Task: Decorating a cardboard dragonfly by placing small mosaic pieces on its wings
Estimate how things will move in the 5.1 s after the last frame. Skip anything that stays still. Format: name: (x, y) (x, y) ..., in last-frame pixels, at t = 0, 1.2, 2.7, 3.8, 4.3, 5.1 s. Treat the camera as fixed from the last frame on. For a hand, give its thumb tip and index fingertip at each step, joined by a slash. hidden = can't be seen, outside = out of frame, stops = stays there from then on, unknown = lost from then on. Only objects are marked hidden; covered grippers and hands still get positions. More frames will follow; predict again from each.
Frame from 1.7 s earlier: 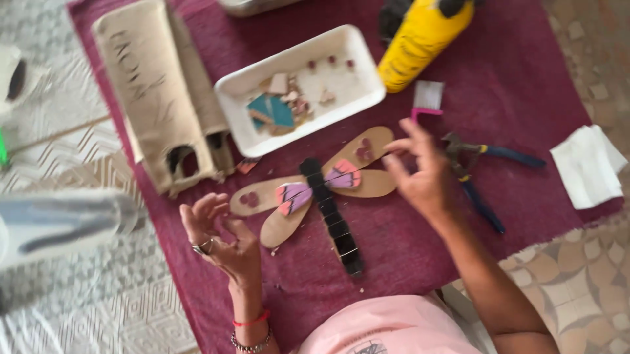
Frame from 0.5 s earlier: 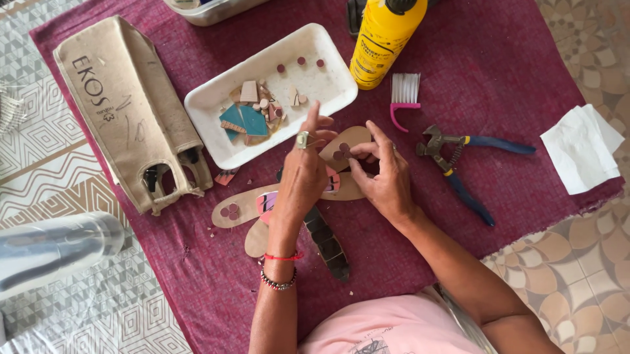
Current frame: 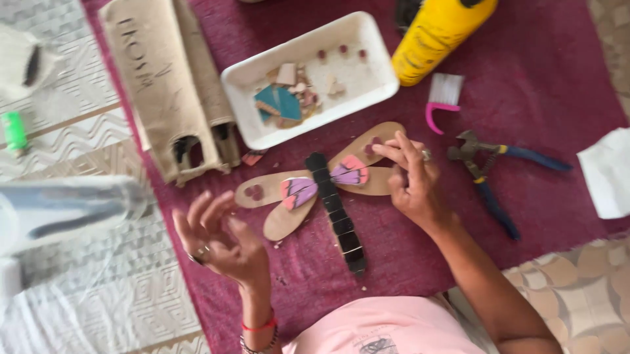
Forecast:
beige canvas EKOS bag: (165, 84) (165, 84) (141, 67) (154, 71) (130, 79) (147, 111)
left hand: (232, 214)/(178, 211) (296, 229)/(296, 253) (90, 63)/(96, 59) outside (76, 108)/(75, 92) (300, 182)/(303, 173)
right hand: (396, 163)/(394, 131) (311, 306)/(303, 172) (214, 167)/(192, 142) (151, 90)/(154, 95) (155, 126)/(145, 124) (411, 153)/(419, 121)

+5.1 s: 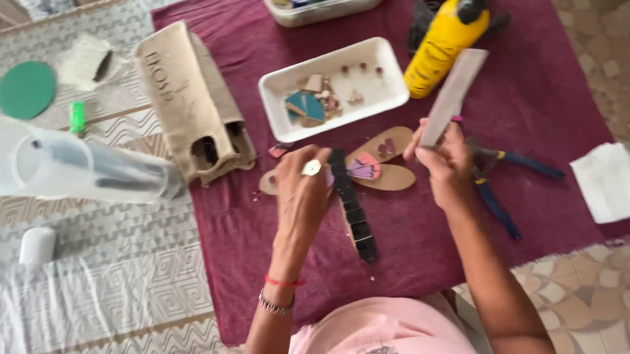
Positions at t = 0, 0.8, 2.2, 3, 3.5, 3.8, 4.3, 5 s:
long gray nail file: (452, 98) (416, 123) (296, 120) (293, 119) (300, 120) (290, 129) (295, 120) (326, 92)
left hand: (322, 164)/(325, 156) (362, 136)/(359, 131) (297, 128)/(248, 105) (296, 128)/(242, 112) (298, 128)/(244, 112) (298, 129)/(241, 112) (296, 128)/(240, 111) (273, 127)/(222, 113)
right hand: (418, 147)/(425, 120) (429, 137)/(419, 123) (310, 115)/(289, 114) (310, 113)/(292, 114) (311, 116)/(294, 115) (309, 114)/(289, 116) (309, 112)/(288, 117) (336, 91)/(321, 88)

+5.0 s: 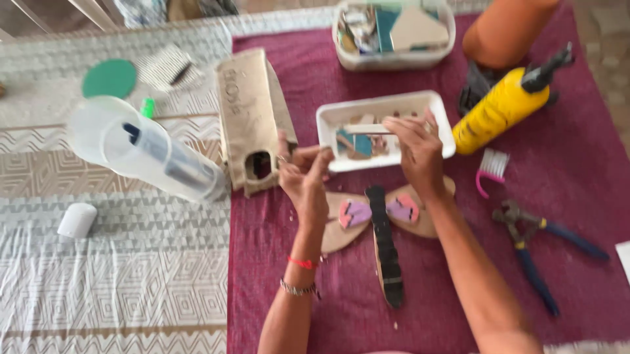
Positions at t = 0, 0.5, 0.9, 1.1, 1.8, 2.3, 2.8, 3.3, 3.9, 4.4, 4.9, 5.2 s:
long gray nail file: (386, 129) (374, 132) (360, 148) (370, 142) (371, 143) (369, 145) (369, 144) (375, 144) (355, 152) (367, 134) (377, 139) (373, 143)
left hand: (332, 150)/(285, 130) (336, 147)/(327, 141) (346, 156)/(333, 147) (354, 157)/(317, 135) (349, 157)/(308, 134) (351, 157)/(307, 132) (350, 157)/(305, 133) (351, 158)/(305, 133) (349, 157)/(301, 134) (335, 149)/(311, 133) (342, 151)/(335, 146) (347, 156)/(308, 135)
right hand: (395, 129)/(382, 124) (375, 136)/(367, 122) (363, 147)/(345, 144) (368, 143)/(352, 142) (367, 146)/(350, 144) (367, 146)/(352, 142) (366, 147)/(348, 145) (366, 147)/(351, 144) (357, 150)/(343, 143) (367, 142)/(356, 129) (372, 140)/(355, 135) (367, 145)/(348, 143)

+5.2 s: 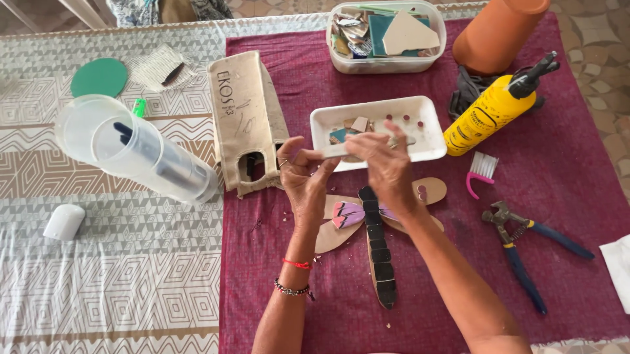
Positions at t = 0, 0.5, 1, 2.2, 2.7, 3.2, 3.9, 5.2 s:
long gray nail file: (366, 147) (359, 152) (356, 157) (356, 156) (354, 156) (356, 154) (376, 139) (364, 153)
left hand: (341, 159)/(302, 138) (351, 162)/(304, 133) (346, 163)/(299, 135) (345, 161)/(300, 136) (342, 163)/(301, 137) (342, 162)/(298, 136) (336, 153)/(326, 150) (343, 164)/(323, 141)
right hand: (360, 148)/(342, 145) (354, 151)/(335, 156) (354, 152)/(335, 156) (353, 154)/(337, 156) (349, 155)/(333, 159) (354, 154)/(335, 155) (372, 141)/(357, 130) (350, 157)/(338, 156)

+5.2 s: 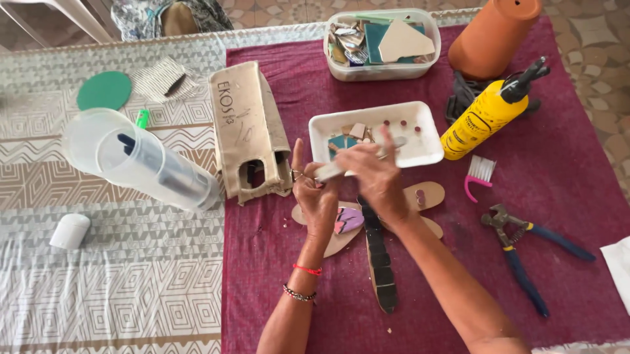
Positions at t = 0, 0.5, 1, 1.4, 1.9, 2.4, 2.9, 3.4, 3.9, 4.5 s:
long gray nail file: (360, 158) (351, 164) (356, 161) (368, 154) (386, 143) (379, 145) (378, 143) (366, 154) (357, 159) (362, 157)
left hand: (340, 170)/(320, 148) (343, 170)/(295, 143) (343, 170)/(299, 144) (343, 172)/(297, 144) (337, 164)/(286, 144) (334, 160)/(324, 155) (344, 165)/(329, 162) (342, 168)/(308, 146) (342, 168)/(307, 145) (345, 170)/(300, 145)
right hand: (346, 163)/(335, 161) (341, 165)/(327, 166) (345, 162)/(331, 161) (350, 158)/(339, 156) (373, 148)/(356, 144) (372, 144)/(359, 137) (365, 151)/(350, 141) (351, 158)/(338, 155) stops

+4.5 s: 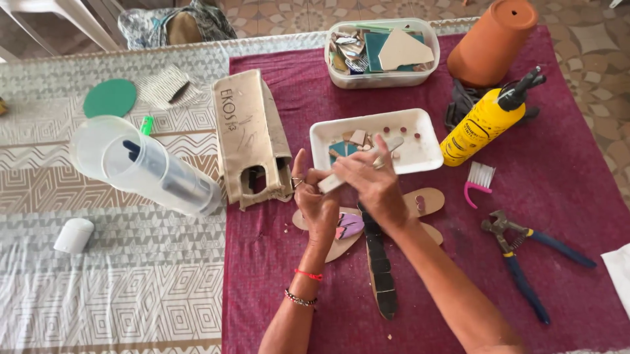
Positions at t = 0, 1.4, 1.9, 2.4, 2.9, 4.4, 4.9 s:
long gray nail file: (360, 164) (366, 159) (368, 157) (391, 139) (445, 136) (458, 132) (379, 153)
small round maroon mosaic piece: (419, 200) (419, 200) (419, 200) (419, 200) (419, 200) hidden (329, 158)
left hand: (344, 177)/(299, 153) (340, 171)/(328, 173) (343, 178)/(334, 174) (356, 181)/(343, 161) (385, 190)/(388, 183) (406, 179)/(404, 170) (335, 162)/(326, 157)
right hand: (347, 166)/(334, 163) (359, 162)/(343, 151) (358, 159)/(344, 155) (390, 143)/(380, 128) (433, 133)/(428, 115) (448, 127)/(443, 109) (364, 158)/(351, 148)

